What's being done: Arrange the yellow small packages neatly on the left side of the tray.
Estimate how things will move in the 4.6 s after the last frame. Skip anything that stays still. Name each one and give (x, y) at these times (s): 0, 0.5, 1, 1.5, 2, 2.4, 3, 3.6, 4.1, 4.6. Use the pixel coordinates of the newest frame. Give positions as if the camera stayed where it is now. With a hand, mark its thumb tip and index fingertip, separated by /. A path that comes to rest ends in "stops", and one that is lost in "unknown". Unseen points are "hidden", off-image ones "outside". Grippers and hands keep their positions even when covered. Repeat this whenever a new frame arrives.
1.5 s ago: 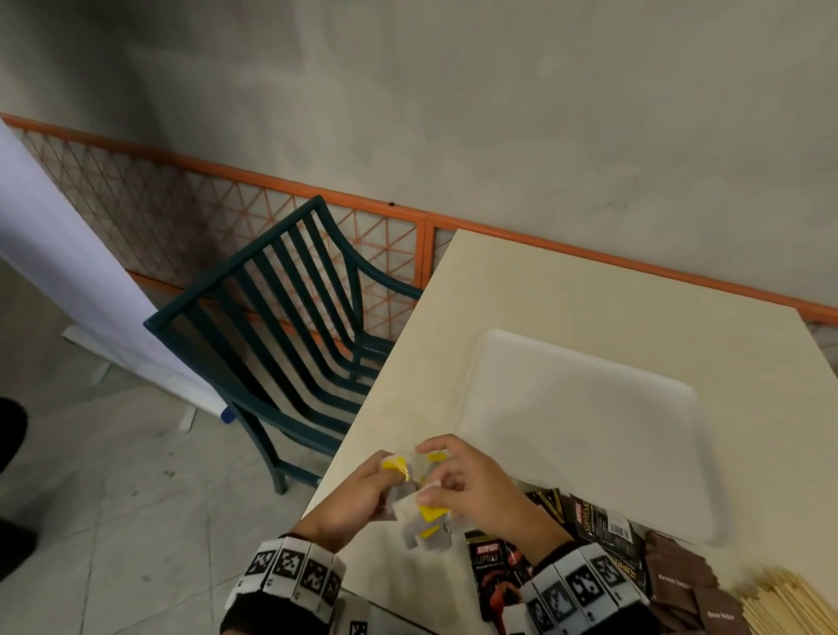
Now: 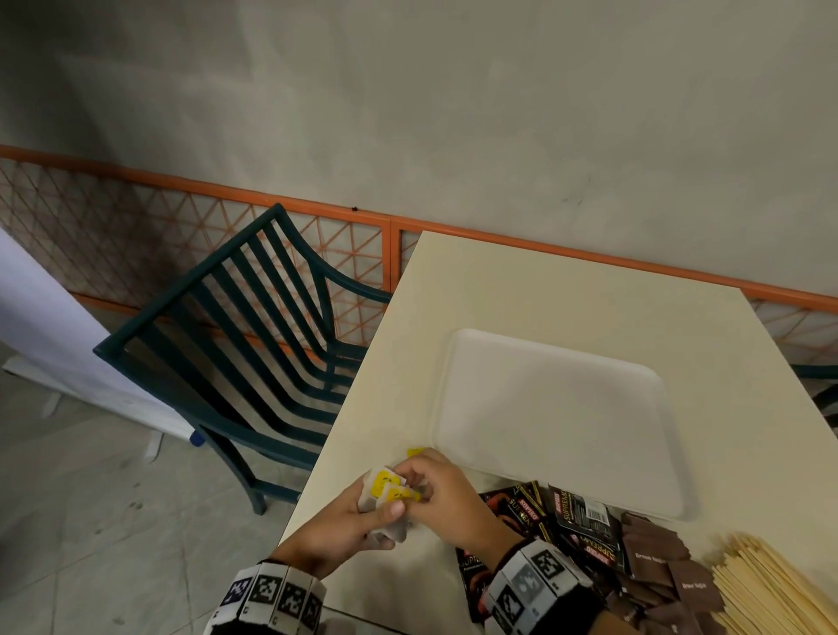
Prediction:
bunch of yellow-tagged tea bags: (386, 498) (344, 486) (358, 487) (410, 448) (465, 452) (484, 431) (477, 409) (454, 403) (457, 396) (453, 391)
yellow-tagged tea bag: hidden hidden hidden hidden (501, 479) (590, 456) (544, 409) (507, 406) (509, 395) (498, 374)
left hand: (414, 508)/(411, 488) (360, 481)/(362, 468) (372, 482)/(374, 469) (400, 411)/(444, 438) (478, 439)/(486, 437) (490, 424)/(494, 413) (494, 400)/(479, 394) (460, 400)/(462, 387) (476, 391)/(462, 385) (468, 388)/(458, 384)
right hand: (387, 500)/(386, 478) (399, 502)/(428, 451) (415, 503)/(408, 486) (405, 454)/(412, 419) (470, 485)/(498, 413) (570, 465)/(567, 454) (533, 421)/(539, 413) (507, 398)/(510, 384) (501, 399)/(494, 381) (497, 413)/(489, 411)

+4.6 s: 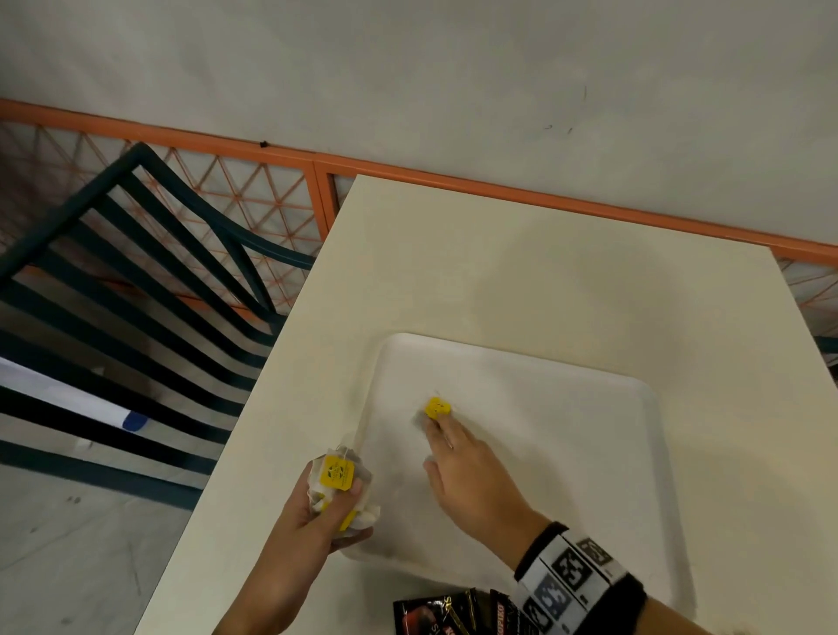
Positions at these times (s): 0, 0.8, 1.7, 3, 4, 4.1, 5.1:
bunch of yellow-tagged tea bags: (340, 490) (313, 466) (349, 462) (310, 451) (327, 457) (326, 459) (294, 464)
yellow-tagged tea bag: (435, 411) (402, 355) stops
yellow-tagged tea bag: hidden hidden (361, 445) (431, 374) (425, 357) stops
left hand: (361, 490)/(361, 456) (330, 459)/(335, 436) (378, 472)/(375, 427) (323, 465)/(331, 422) (344, 451)/(347, 430) (345, 449)/(346, 427) (311, 471)/(312, 427)
right hand: (427, 475)/(424, 457) (409, 397)/(401, 355) (358, 447)/(355, 422) (431, 381)/(445, 375) (403, 368)/(407, 379) (360, 416)/(359, 409) (391, 425)/(397, 417)

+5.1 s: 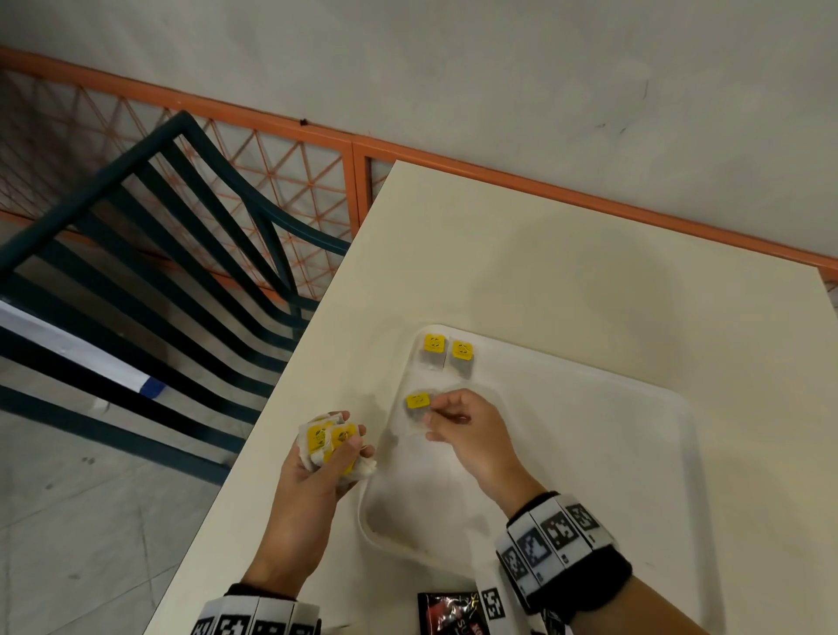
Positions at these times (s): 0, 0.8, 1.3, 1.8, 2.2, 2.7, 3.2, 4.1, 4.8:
bunch of yellow-tagged tea bags: (334, 448) (338, 448) (352, 455) (350, 458) (347, 465) (354, 465) (341, 461) (340, 470) (366, 488)
yellow-tagged tea bag: (418, 407) (420, 383) stops
yellow-tagged tea bag: hidden hidden (385, 432) (401, 449) (451, 399) stops
yellow-tagged tea bag: hidden hidden hidden hidden (355, 467) (381, 464) (385, 454) (406, 431) (406, 432)
yellow-tagged tea bag: hidden hidden hidden hidden hidden hidden hidden (348, 459) (405, 466)
left hand: (356, 456)/(349, 412) (362, 463)/(359, 415) (375, 444)/(381, 421) (374, 451)/(380, 433) (359, 462)/(372, 437) (379, 471)/(377, 439) (376, 454)/(377, 440) (363, 462)/(369, 451) (384, 484)/(391, 462)
right hand: (424, 416)/(433, 409) (425, 387)/(430, 397) (386, 446)/(393, 453) (406, 454)/(404, 446) (454, 401)/(481, 398) (453, 398)/(465, 398) (391, 467)/(392, 465) (406, 425)/(423, 435) (406, 482)/(400, 474)

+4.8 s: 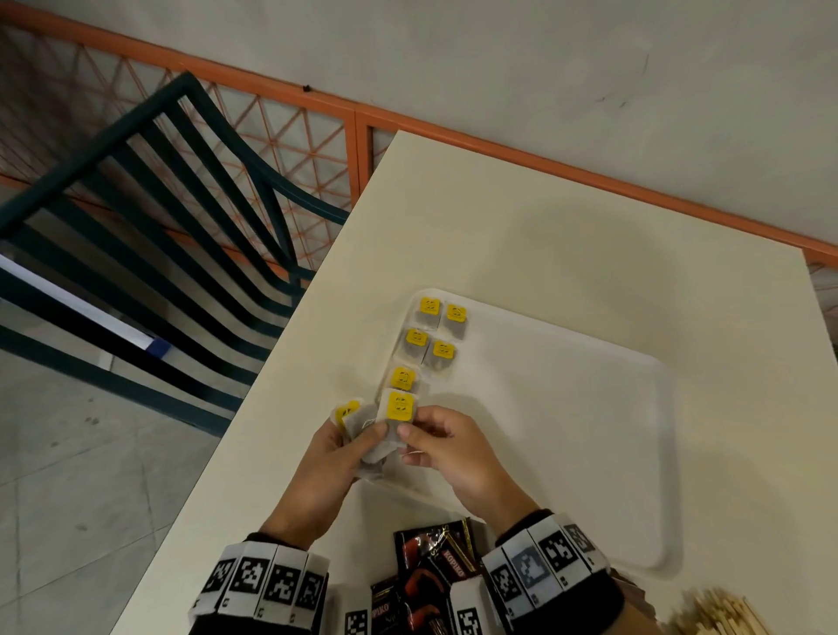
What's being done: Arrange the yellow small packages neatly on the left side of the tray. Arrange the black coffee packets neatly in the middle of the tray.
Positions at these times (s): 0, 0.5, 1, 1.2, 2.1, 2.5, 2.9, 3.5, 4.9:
bunch of yellow-tagged tea bags: (363, 431) (354, 435) (345, 434) (348, 439) (322, 438) (345, 434) hidden hidden hidden
yellow-tagged tea bag: (399, 411) (431, 395) stops
yellow-tagged tea bag: hidden (365, 431) (368, 423) (376, 426) (387, 426) stops
yellow-tagged tea bag: hidden hidden hidden hidden (336, 438) (361, 436) (422, 440) (418, 435) (423, 445)
yellow-tagged tea bag: hidden hidden hidden hidden (304, 433) (331, 429) (349, 438) (401, 459) (402, 480)
left hand: (379, 426)/(386, 409) (372, 432)/(379, 424) (384, 436)/(377, 426) (384, 448)/(379, 424) (342, 441)/(348, 427) (360, 437)/(367, 424) (356, 438)/(369, 433) (396, 467)/(398, 458) (417, 544)/(428, 559)
right hand: (399, 426)/(395, 419) (432, 402)/(448, 402) (391, 401)/(376, 422) (408, 391)/(389, 422) (390, 432)/(411, 430) (372, 449)/(374, 441) (424, 453)/(434, 448) (432, 442)/(447, 453) (487, 614)/(495, 534)

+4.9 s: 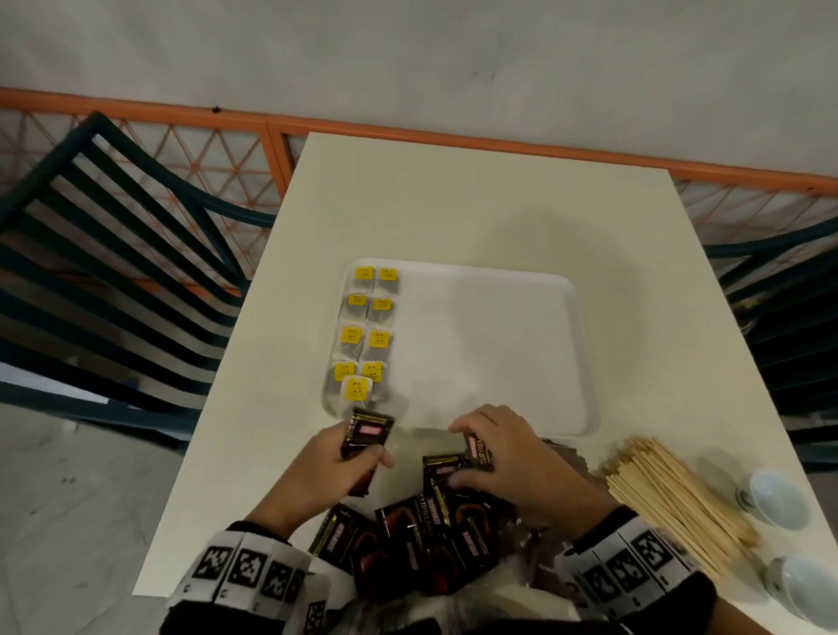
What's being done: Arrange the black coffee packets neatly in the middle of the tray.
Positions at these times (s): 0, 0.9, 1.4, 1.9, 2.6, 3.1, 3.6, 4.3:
bunch of black coffee packets: (419, 491) (404, 435) (262, 476) (258, 479) (358, 464) (363, 433) (361, 399) (392, 373)
left hand: (380, 446)/(390, 454) (434, 460)/(408, 404) (282, 472)/(279, 440) (288, 472)/(282, 419) (387, 425)/(401, 420) (392, 406)/(413, 395) (383, 406)/(393, 393) (405, 343)/(425, 341)
right hand: (442, 479)/(442, 426) (422, 434)/(424, 412) (377, 597)/(312, 501) (351, 495)/(343, 461) (370, 435)/(369, 377) (338, 519)/(361, 352) (340, 447)/(328, 345) (380, 403)/(364, 318)

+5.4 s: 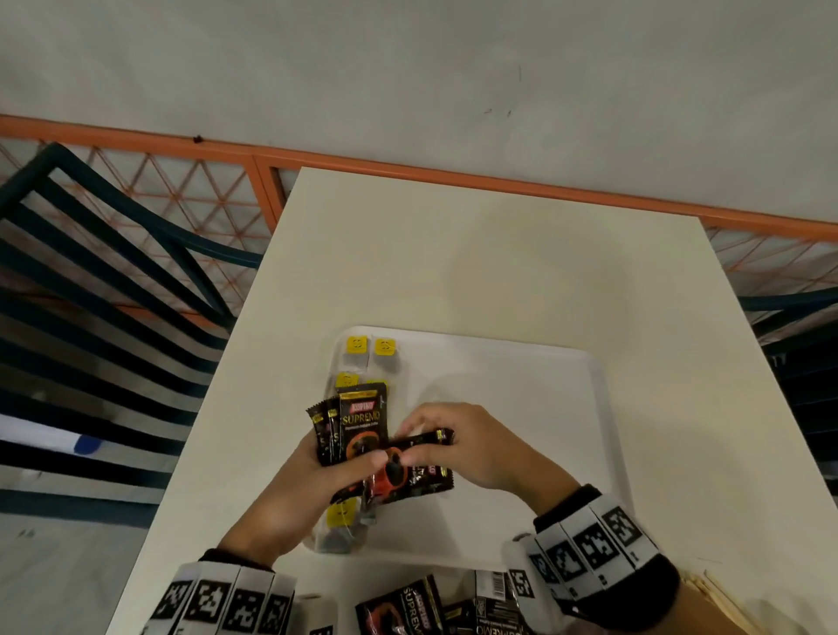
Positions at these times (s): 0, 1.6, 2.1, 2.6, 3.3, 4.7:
bunch of black coffee packets: (351, 439) hidden (339, 419) (352, 422) (364, 426) (350, 430)
black coffee packet: (412, 467) (418, 340) stops
black coffee packet: (363, 422) hidden (382, 397) (461, 343) stops
black coffee packet: hidden hidden (348, 412) (366, 418) (381, 418) (412, 374)
right hand: (399, 451)/(391, 428) (433, 344)/(445, 350) (400, 412)/(397, 409) (471, 354)/(472, 355) (464, 350)/(469, 352) (426, 372)/(434, 384)

